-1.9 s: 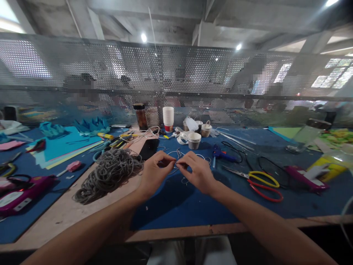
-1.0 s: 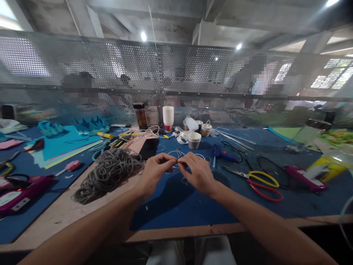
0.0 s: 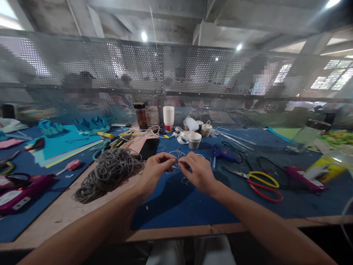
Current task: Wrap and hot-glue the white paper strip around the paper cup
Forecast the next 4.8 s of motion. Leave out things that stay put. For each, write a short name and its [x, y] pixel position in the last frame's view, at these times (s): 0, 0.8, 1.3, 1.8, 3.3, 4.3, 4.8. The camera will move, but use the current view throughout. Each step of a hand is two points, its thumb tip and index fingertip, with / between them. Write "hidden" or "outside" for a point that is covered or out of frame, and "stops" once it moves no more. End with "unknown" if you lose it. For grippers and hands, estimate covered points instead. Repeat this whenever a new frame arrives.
left hand: [177, 160]/[176, 161] [177, 160]/[176, 160] [178, 163]/[178, 164] [180, 162]/[178, 164] [178, 158]/[178, 165] [176, 161]/[174, 163] [176, 166]/[176, 168]

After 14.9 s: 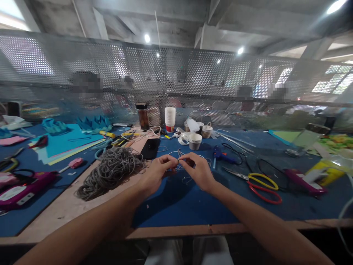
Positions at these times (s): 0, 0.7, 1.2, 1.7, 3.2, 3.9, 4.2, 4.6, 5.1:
left hand: [179, 162]/[176, 165] [180, 161]/[182, 164] [180, 158]/[185, 163] [184, 159]/[183, 163] [182, 160]/[183, 162] [180, 159]/[176, 162] [178, 158]/[175, 161] [183, 165]/[180, 165] [182, 166]/[180, 166]
right hand: [181, 162]/[179, 161] [184, 157]/[183, 157] [186, 155]/[184, 155] [188, 154]/[184, 154] [184, 157]/[181, 157] [183, 158]/[180, 157] [182, 163]/[179, 160] [184, 157]/[183, 158] [182, 161]/[181, 162]

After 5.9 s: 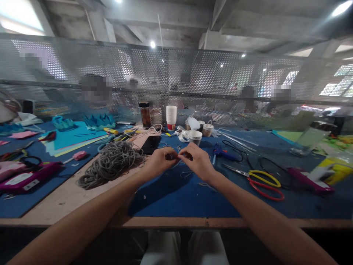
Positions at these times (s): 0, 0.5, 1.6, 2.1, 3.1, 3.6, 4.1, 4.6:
left hand: [180, 161]/[178, 160] [177, 153]/[175, 154] [181, 162]/[178, 162] [178, 153]/[176, 154] [177, 151]/[174, 150] [179, 153]/[177, 153] stops

